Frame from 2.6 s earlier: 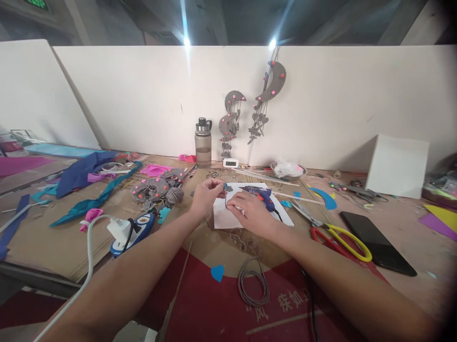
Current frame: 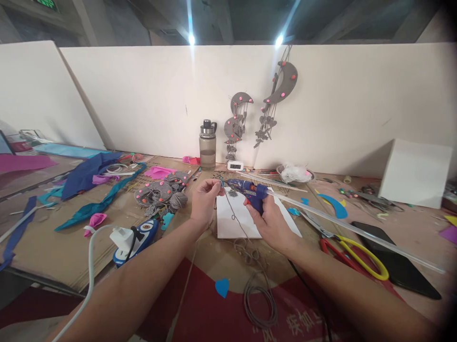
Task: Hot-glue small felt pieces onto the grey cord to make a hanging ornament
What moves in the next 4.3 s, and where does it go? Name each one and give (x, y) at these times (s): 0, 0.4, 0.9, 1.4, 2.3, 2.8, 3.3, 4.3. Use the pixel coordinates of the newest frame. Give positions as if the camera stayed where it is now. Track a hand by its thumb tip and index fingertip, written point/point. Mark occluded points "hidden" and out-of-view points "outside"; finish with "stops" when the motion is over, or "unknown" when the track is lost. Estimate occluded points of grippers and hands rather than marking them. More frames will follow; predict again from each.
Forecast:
blue hot glue gun: (253, 191) (253, 191) (253, 191) (253, 191) (254, 191) (254, 192) (259, 194) (272, 198)
small blue felt piece: (221, 184) (222, 184) (222, 184) (222, 185) (222, 184) (223, 185) (221, 182) (234, 192)
left hand: (221, 183)/(220, 184) (222, 183)/(220, 185) (222, 183)/(220, 185) (222, 183)/(220, 184) (223, 183)/(220, 184) (223, 183)/(221, 185) (220, 182)/(218, 184) (231, 194)/(233, 191)

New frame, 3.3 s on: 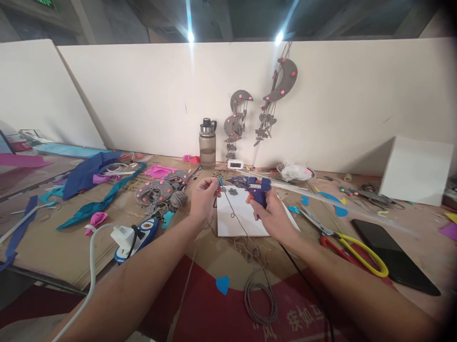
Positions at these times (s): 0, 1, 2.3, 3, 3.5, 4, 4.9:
blue hot glue gun: (258, 193) (269, 200) stops
small blue felt piece: (221, 181) (234, 191) (238, 190) stops
left hand: (220, 180)/(218, 183) (231, 192)/(233, 189) (237, 189)/(237, 190) (237, 191)/(236, 193) (241, 195)/(242, 196) (235, 192)/(235, 194) (240, 192)/(239, 192)

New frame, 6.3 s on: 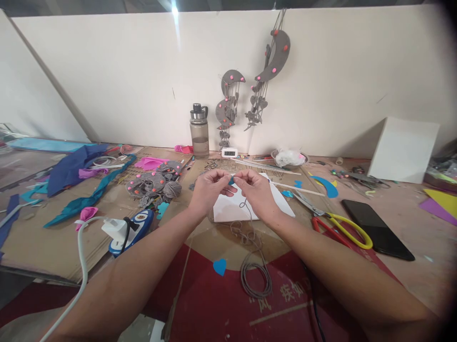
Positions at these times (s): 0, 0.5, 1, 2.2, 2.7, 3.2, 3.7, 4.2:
blue hot glue gun: hidden hidden hidden (259, 186) (256, 182) (259, 182) (258, 171) (259, 151)
small blue felt piece: (232, 181) (234, 182) (231, 184) (206, 163) (209, 160) (212, 161) stops
long grey cord: (251, 237) (252, 238) (252, 238) (245, 247) (247, 242) (246, 241) stops
left hand: (233, 177)/(230, 179) (236, 178)/(235, 179) (233, 178)/(232, 183) (203, 161)/(203, 162) (207, 159)/(206, 161) unknown
right hand: (236, 178)/(236, 179) (236, 179)/(236, 182) (234, 181)/(235, 184) (238, 216)/(238, 220) (256, 188)/(265, 189) (258, 191)/(266, 193) (258, 181)/(260, 181) (254, 165)/(256, 163)

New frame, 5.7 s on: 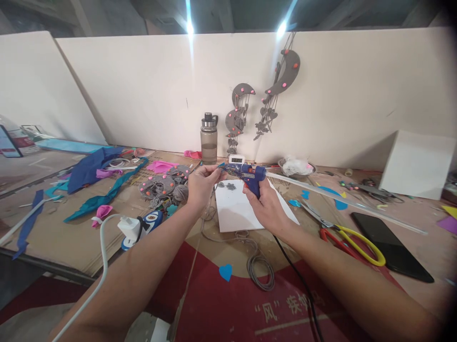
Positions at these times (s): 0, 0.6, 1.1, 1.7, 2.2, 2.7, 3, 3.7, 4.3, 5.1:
blue hot glue gun: (251, 174) (253, 174) (254, 173) (255, 173) (260, 168) (260, 188) (268, 188) hidden hidden hidden
small blue felt piece: (222, 167) (222, 167) (222, 168) (222, 167) (223, 168) (230, 172) (233, 175) (242, 181) (242, 182) (241, 184)
left hand: (223, 169)/(221, 169) (224, 169)/(221, 169) (223, 168)/(220, 169) (223, 168)/(220, 169) (224, 168)/(221, 169) (227, 174)/(225, 175) (232, 179)/(233, 181) (242, 180)/(239, 180) stops
right hand: (248, 188)/(246, 177) (248, 188)/(248, 176) (249, 187)/(250, 175) (250, 187)/(250, 176) (255, 180)/(255, 176) (261, 191)/(268, 196) (240, 189)/(245, 182) (249, 181)/(248, 185) stops

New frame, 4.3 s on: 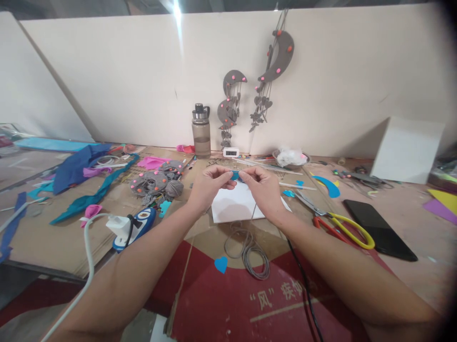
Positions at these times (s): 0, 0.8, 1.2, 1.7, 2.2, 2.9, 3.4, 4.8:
left hand: (235, 173)/(232, 174) (233, 173)/(232, 176) (232, 172)/(230, 177) (232, 173)/(231, 177) (230, 169)/(233, 177) (229, 179)/(231, 179) (234, 176)/(235, 182) (232, 182)/(234, 184)

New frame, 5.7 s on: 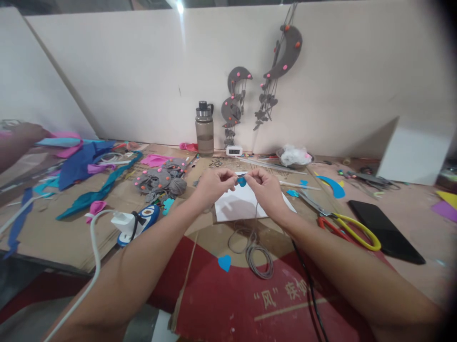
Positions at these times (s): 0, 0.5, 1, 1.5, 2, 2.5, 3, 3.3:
small blue felt piece: (242, 181) (240, 180) (237, 180) (234, 179) (235, 177) (219, 167) (212, 157) (217, 160)
long grey cord: (253, 237) (253, 237) (253, 238) (253, 237) (253, 237) (254, 237) (243, 241) (241, 239)
left hand: (236, 179)/(237, 182) (240, 181)/(241, 184) (238, 180)/(237, 182) (233, 178)/(234, 180) (237, 175)/(237, 175) (219, 163)/(218, 164) (209, 157)/(207, 157) (216, 159)/(213, 159)
right hand: (245, 177)/(246, 180) (243, 180)/(244, 183) (244, 178)/(243, 177) (243, 180)/(241, 179) (242, 180)/(239, 176) (244, 176)/(240, 183) (265, 216)/(255, 232) (257, 183)/(266, 188)

